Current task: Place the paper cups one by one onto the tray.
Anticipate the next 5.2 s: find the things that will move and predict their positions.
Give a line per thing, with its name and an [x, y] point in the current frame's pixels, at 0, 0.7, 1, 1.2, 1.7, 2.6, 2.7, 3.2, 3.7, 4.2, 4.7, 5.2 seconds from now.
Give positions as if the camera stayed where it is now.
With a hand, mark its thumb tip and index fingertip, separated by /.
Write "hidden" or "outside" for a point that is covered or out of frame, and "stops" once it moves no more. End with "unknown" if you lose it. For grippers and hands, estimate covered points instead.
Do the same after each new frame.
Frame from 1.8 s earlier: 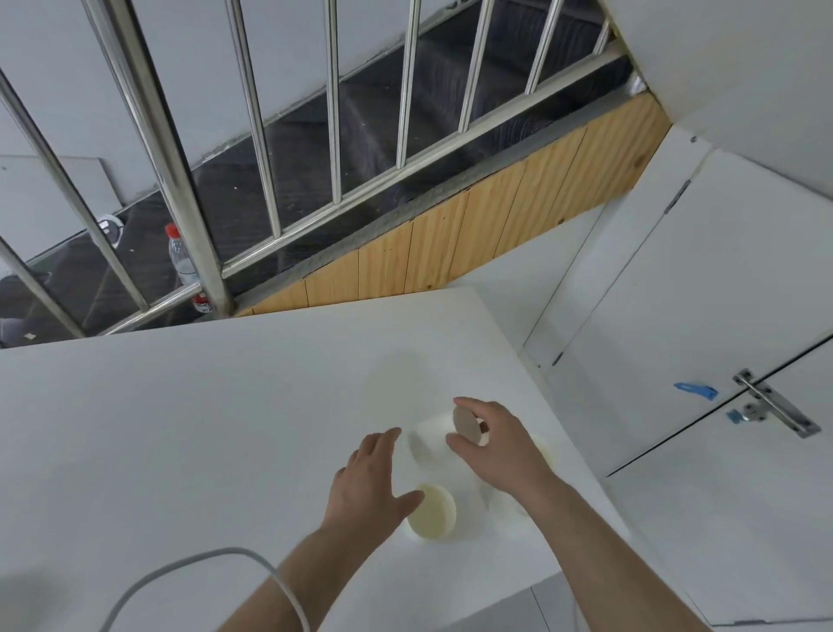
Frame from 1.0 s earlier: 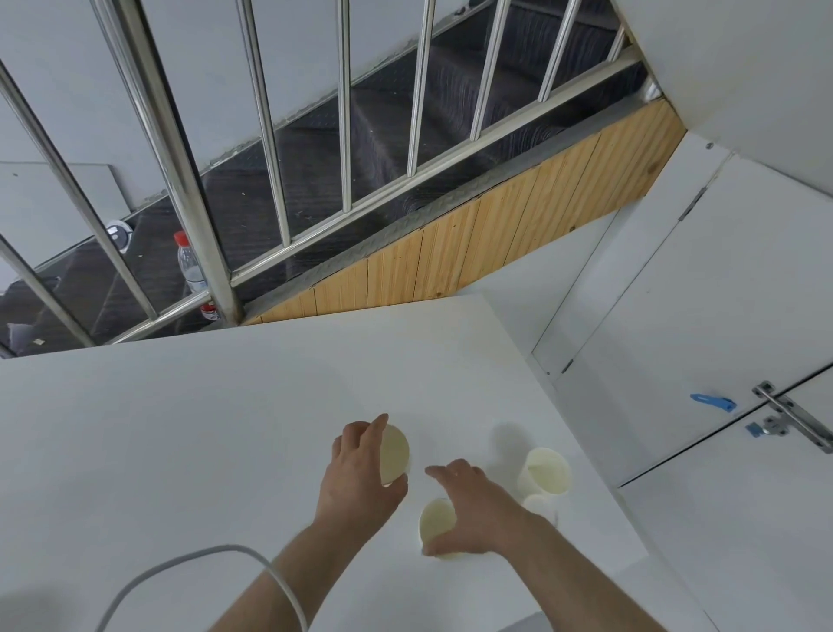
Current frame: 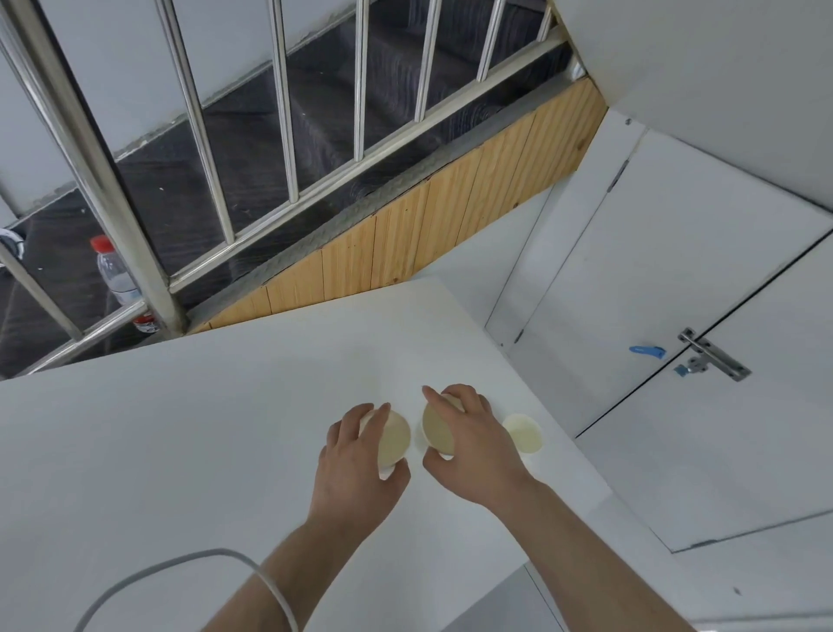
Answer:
white paper cup: [388, 439] outside outside outside outside outside outside outside outside outside stops
white paper cup: [444, 426] [422, 626] outside outside outside outside outside outside outside stops
left hand: [400, 458]/[384, 400] outside/[312, 592] outside outside outside outside outside outside outside outside outside [430, 521]/[416, 461]
right hand: [427, 443]/[424, 379] outside/[401, 529] outside/[334, 610] outside outside outside outside outside outside outside outside/[322, 610] [489, 520]/[487, 462]

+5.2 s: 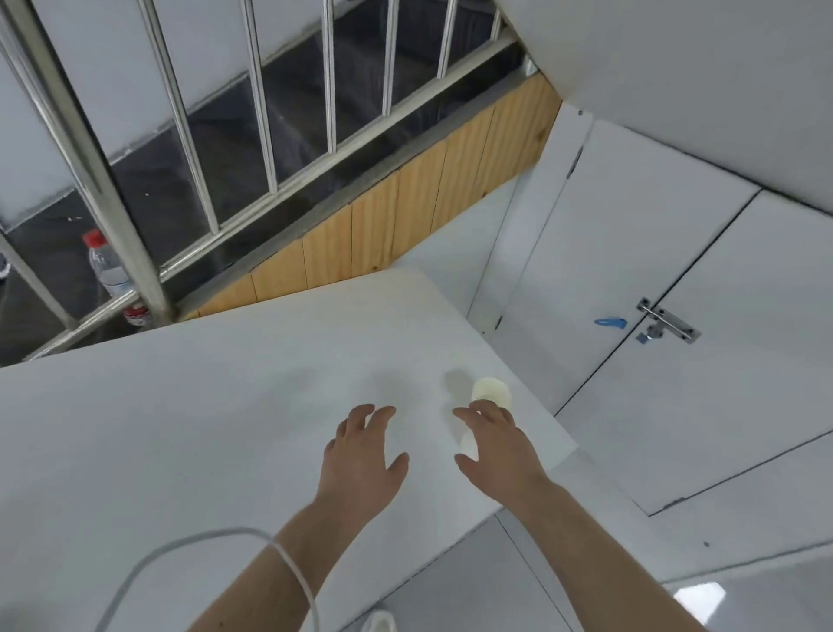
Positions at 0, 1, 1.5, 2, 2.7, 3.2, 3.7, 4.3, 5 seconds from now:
white paper cup: [470, 444] [440, 391] [402, 401] [393, 414] [383, 421] [278, 605] outside outside outside
white paper cup: [489, 395] [489, 395] [489, 395] [477, 397] [445, 407] [366, 538] outside outside outside
left hand: [404, 446]/[391, 400] [436, 422]/[405, 375] [418, 410]/[395, 368] [397, 426]/[385, 381] [392, 433]/[373, 380] [299, 610]/[271, 525] outside outside outside
right hand: [457, 447]/[454, 401] [446, 387]/[440, 363] [460, 373]/[461, 358] [483, 405]/[470, 373] [441, 424]/[431, 379] [360, 571]/[344, 500] outside outside outside

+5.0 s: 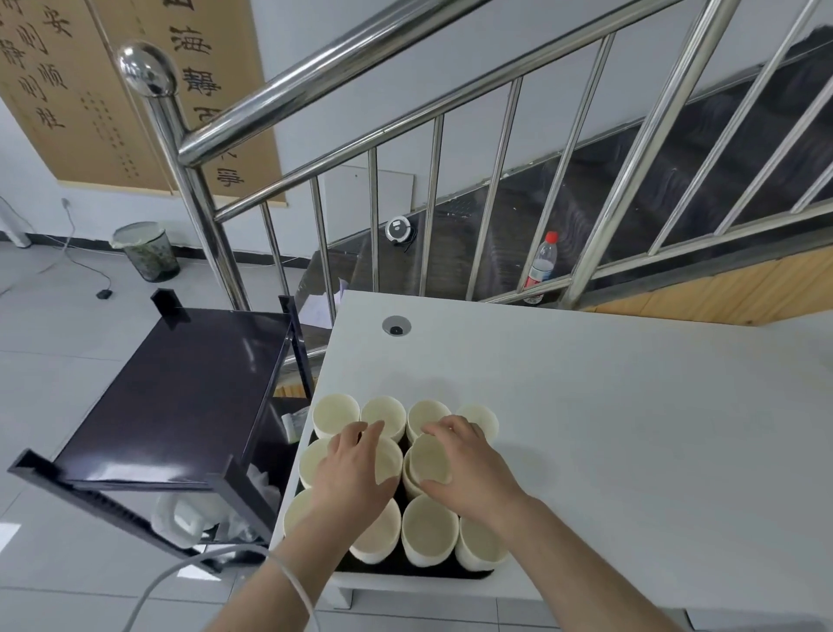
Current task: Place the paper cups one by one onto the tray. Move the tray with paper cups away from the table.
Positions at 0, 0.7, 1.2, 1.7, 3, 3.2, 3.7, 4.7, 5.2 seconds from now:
white paper cup: [336, 416] [336, 416] [336, 416] [336, 416] [337, 419] [339, 420] [328, 412] [214, 423] [108, 409]
white paper cup: [383, 416] [383, 416] [383, 416] [383, 416] [385, 422] [387, 422] [382, 409] [289, 411] [179, 409]
white paper cup: [383, 460] [383, 460] [383, 462] [379, 464] [378, 469] [381, 470] [378, 463] [282, 492] [136, 489]
white paper cup: [431, 461] [422, 467] [422, 465] [427, 465] [432, 471] [434, 471] [437, 461] [364, 478] [208, 490]
black tray of paper cups: [401, 489] [401, 489] [401, 489] [401, 489] [403, 493] [406, 494] [407, 489] [325, 520] [170, 528]
left hand: [399, 468]/[380, 410] [396, 469]/[383, 435] [400, 471]/[379, 436] [368, 434]/[353, 411] [311, 510]/[310, 505] [310, 510]/[308, 502] [299, 519]/[302, 516] [158, 601]/[169, 586] outside
right hand: [421, 474]/[419, 419] [414, 479]/[414, 435] [415, 480]/[416, 436] [433, 452]/[443, 419] [482, 518]/[491, 518] [483, 518]/[493, 520] [505, 506]/[510, 507] [461, 516]/[470, 514] [330, 552]/[339, 553]

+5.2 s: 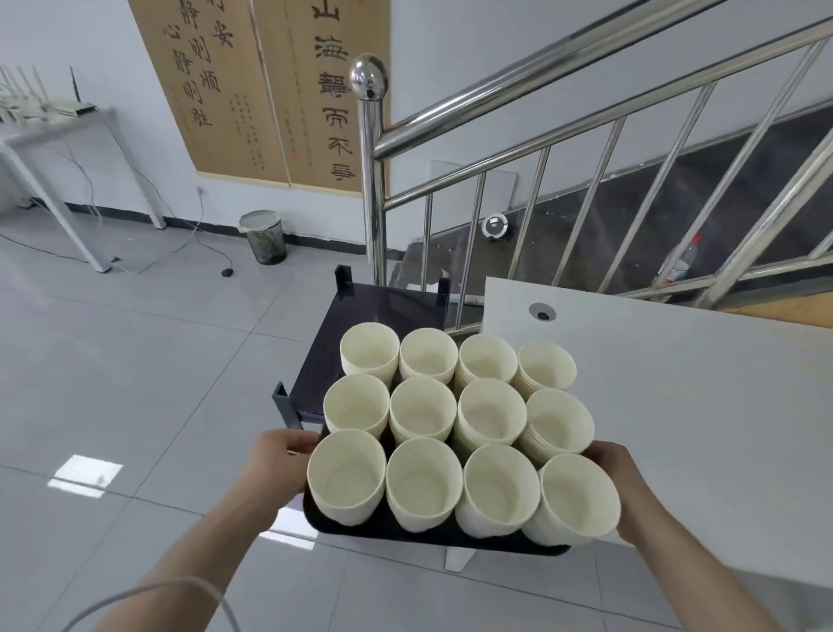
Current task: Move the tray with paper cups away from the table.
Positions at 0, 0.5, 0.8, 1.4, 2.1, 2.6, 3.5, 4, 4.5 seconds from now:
white paper cup: [370, 349] [286, 294] [263, 262] [248, 229] [333, 223] [382, 239] [422, 291] stops
white paper cup: [428, 354] [339, 299] [312, 269] [286, 249] [356, 249] [391, 273] [420, 323] stops
white paper cup: [423, 408] [333, 347] [304, 312] [265, 282] [329, 275] [363, 291] [390, 330] stops
white paper cup: [489, 413] [387, 346] [351, 312] [295, 297] [343, 298] [357, 320] [378, 355] stops
black tray of paper cups: [452, 440] [350, 363] [313, 324] [253, 294] [311, 283] [336, 295] [368, 330] stops
left hand: [333, 460]/[338, 445] [250, 381]/[255, 372] [226, 336]/[229, 328] [201, 289]/[209, 282] [284, 259]/[291, 258] [337, 256]/[346, 258] [377, 290]/[385, 293] stops
right hand: [566, 481]/[574, 483] [444, 398]/[461, 405] [399, 362]/[414, 367] [321, 351]/[329, 363] [340, 353]/[340, 359] [325, 368]/[318, 381] [342, 388]/[338, 396] [345, 390]/[340, 395] [343, 387]/[339, 389]

